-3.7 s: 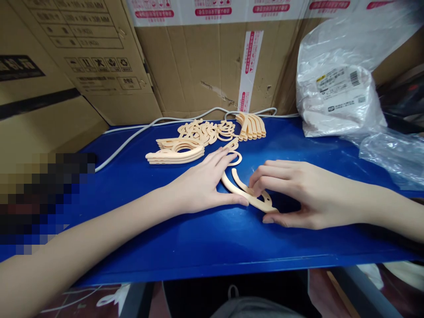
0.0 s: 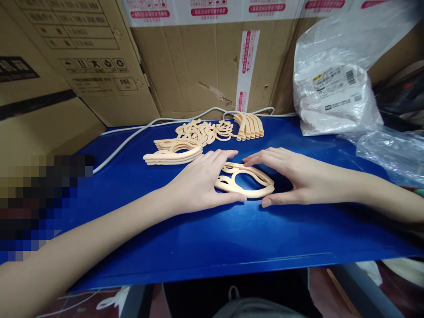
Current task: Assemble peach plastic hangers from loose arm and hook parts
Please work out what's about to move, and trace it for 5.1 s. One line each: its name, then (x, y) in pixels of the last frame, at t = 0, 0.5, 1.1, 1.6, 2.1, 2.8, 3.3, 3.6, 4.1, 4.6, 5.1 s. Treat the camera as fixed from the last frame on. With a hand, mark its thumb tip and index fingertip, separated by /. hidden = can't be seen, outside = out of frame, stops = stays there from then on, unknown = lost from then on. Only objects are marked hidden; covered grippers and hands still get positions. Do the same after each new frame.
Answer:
folding peach plastic hanger: (244, 180) (245, 179) (248, 170) (245, 171) (225, 132) (175, 144) stops
left hand: (247, 201)/(241, 156) (244, 199)/(243, 160) (249, 200)/(244, 150) (251, 205)/(247, 151) (225, 156)/(230, 110) (175, 153)/(179, 134) (175, 158)/(180, 134) (176, 159)/(180, 136) (170, 158)/(176, 131) (156, 162)/(165, 132) (156, 162)/(165, 133)
right hand: (263, 204)/(244, 169) (260, 181)/(248, 158) (259, 164)/(263, 171) (258, 168)/(259, 175) (269, 146)/(259, 156) (262, 171)/(253, 165) stops

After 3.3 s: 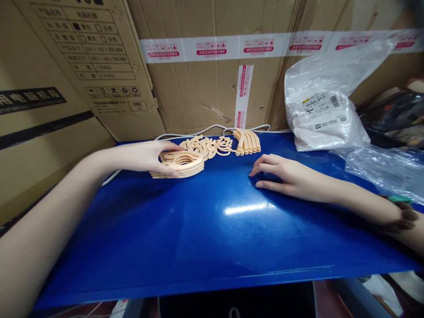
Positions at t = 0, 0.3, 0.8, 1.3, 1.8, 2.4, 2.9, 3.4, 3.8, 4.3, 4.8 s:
left hand: (180, 173)/(185, 150) (181, 173)/(185, 152) (175, 173)/(181, 147) (162, 177)/(171, 148) (163, 177)/(171, 149) (162, 176)/(172, 150) (161, 177)/(173, 147) (165, 175)/(174, 140) (218, 169)/(221, 143) (227, 193)/(231, 177) (228, 193)/(231, 177)
right hand: (258, 186)/(251, 180) (258, 186)/(251, 180) (258, 186)/(251, 180) (259, 186)/(252, 180) (259, 187)/(252, 179) (259, 187)/(251, 180) (259, 187)/(251, 180) (259, 187)/(251, 180) (259, 188)/(251, 181) (257, 177)/(247, 162) (228, 148)/(225, 134)

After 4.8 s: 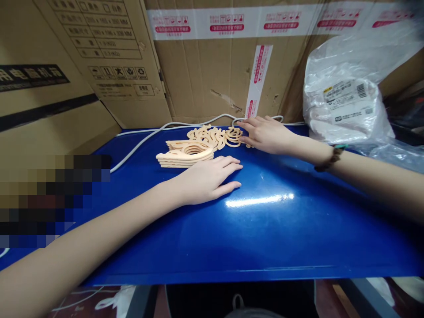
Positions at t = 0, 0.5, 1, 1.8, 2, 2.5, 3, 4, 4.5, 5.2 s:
peach plastic hanger hook: (234, 133) (233, 133) (248, 123) (244, 163) (243, 167) (248, 176) (251, 178) (252, 179) (253, 179) (258, 185)
curved peach hanger arm: hidden hidden hidden hidden hidden hidden (270, 134) (270, 133) (276, 124) (249, 163)
curved peach hanger arm: hidden hidden hidden hidden hidden hidden (266, 134) (267, 133) (274, 122) (249, 158)
left hand: (241, 185)/(243, 169) (240, 185)/(242, 169) (240, 185)/(242, 169) (245, 184)/(249, 155) (250, 186)/(254, 161) (246, 172)/(251, 161) (249, 189)/(253, 187) (247, 189)/(249, 189) (246, 188)/(248, 189) (245, 184)/(255, 166)
right hand: (239, 138)/(237, 124) (236, 137)/(236, 137) (252, 120)/(257, 126) (259, 174)/(263, 175) (255, 185)/(256, 181) (274, 135)/(270, 133) (264, 146)/(258, 136) (263, 131)/(269, 128) (272, 121)/(276, 115) (260, 168)/(253, 160)

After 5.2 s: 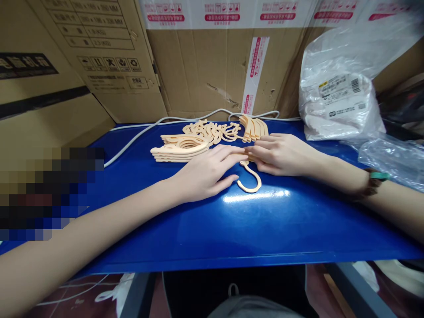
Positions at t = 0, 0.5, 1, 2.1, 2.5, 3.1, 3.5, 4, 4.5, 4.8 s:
peach plastic hanger hook: (250, 178) (250, 180) (251, 179) (268, 140) (267, 140) (271, 139) (267, 148) (262, 152) stops
curved peach hanger arm: (243, 157) (242, 159) (243, 160) (245, 161) (245, 162) (230, 166) (231, 169) (237, 187) (219, 182) (219, 174)
left hand: (238, 177)/(248, 160) (236, 177)/(241, 159) (224, 171)/(239, 162) (233, 167)/(234, 162) (231, 167)/(223, 165) (221, 137)/(224, 133) (224, 142)/(224, 138) (239, 172)/(235, 170) (237, 180)/(233, 175) (227, 174)/(232, 168)
right hand: (253, 162)/(247, 154) (251, 174)/(240, 169) (255, 168)/(244, 168) (257, 153)/(256, 159) (255, 153)/(253, 160) (257, 153)/(251, 159) (253, 164)/(246, 169) (249, 167)/(241, 169) stops

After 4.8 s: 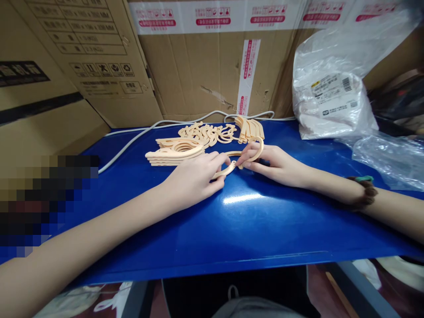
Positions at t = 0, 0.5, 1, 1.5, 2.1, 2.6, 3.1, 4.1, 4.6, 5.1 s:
curved peach hanger arm: (215, 177) (215, 175) (217, 172) (217, 172) (220, 174) (221, 174) (224, 171) (227, 170) (226, 174) (227, 175)
left hand: (222, 176)/(228, 170) (218, 178)/(228, 169) (229, 172)/(221, 176) (229, 173)/(220, 176) (229, 175)/(229, 171) (234, 178)/(229, 177) (229, 174)/(225, 178) (234, 176)/(234, 170) (237, 181)/(240, 173) (237, 182)/(239, 175)
right hand: (245, 166)/(236, 169) (246, 165)/(240, 168) (245, 166)/(245, 164) (245, 165)/(244, 162) (246, 162)/(248, 159) (246, 161)/(249, 155) (247, 158)/(246, 152) (249, 156)/(241, 141) (249, 162)/(240, 147) (250, 163)/(245, 150)

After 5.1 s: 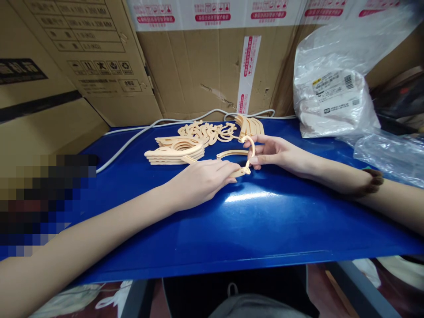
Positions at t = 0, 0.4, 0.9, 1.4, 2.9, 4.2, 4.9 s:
right hand: (249, 162)/(244, 148) (249, 162)/(244, 146) (249, 162)/(240, 143) (248, 162)/(238, 142) (252, 161)/(238, 143) (250, 160)/(240, 140) (248, 159)/(236, 135)

